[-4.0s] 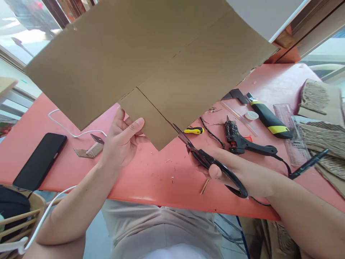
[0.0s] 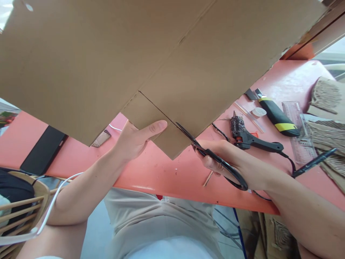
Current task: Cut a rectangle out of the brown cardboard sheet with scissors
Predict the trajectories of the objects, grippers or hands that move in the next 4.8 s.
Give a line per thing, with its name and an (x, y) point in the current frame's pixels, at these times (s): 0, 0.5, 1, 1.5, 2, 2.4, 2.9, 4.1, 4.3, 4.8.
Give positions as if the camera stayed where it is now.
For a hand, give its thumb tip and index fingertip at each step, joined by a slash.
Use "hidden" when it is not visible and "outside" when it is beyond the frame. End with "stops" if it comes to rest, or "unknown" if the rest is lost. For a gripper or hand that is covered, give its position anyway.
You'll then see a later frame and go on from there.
large brown cardboard sheet: (151, 58) (153, 60) (157, 60) (152, 62) (156, 65) (155, 63) (154, 67) (161, 71) (163, 71) (160, 68)
black scissors: (209, 155) (206, 155) (205, 154) (203, 150) (206, 153) (204, 153) (206, 152) (208, 156) (206, 156) (205, 155)
left hand: (178, 121)/(167, 91) (180, 123)/(169, 92) (183, 129)/(172, 98) (177, 119)/(167, 96) (182, 124)/(171, 99) (179, 123)/(167, 96) (180, 127)/(172, 105) (170, 123)/(168, 103) (170, 124)/(169, 101) (171, 122)/(166, 99)
right hand: (197, 155)/(212, 164) (192, 157)/(212, 164) (195, 157)/(209, 164) (193, 157)/(207, 162) (197, 156)/(209, 167) (199, 160)/(210, 171) (199, 164)/(210, 169) (203, 165)/(209, 172) (202, 165)/(205, 169) (198, 163)/(200, 166)

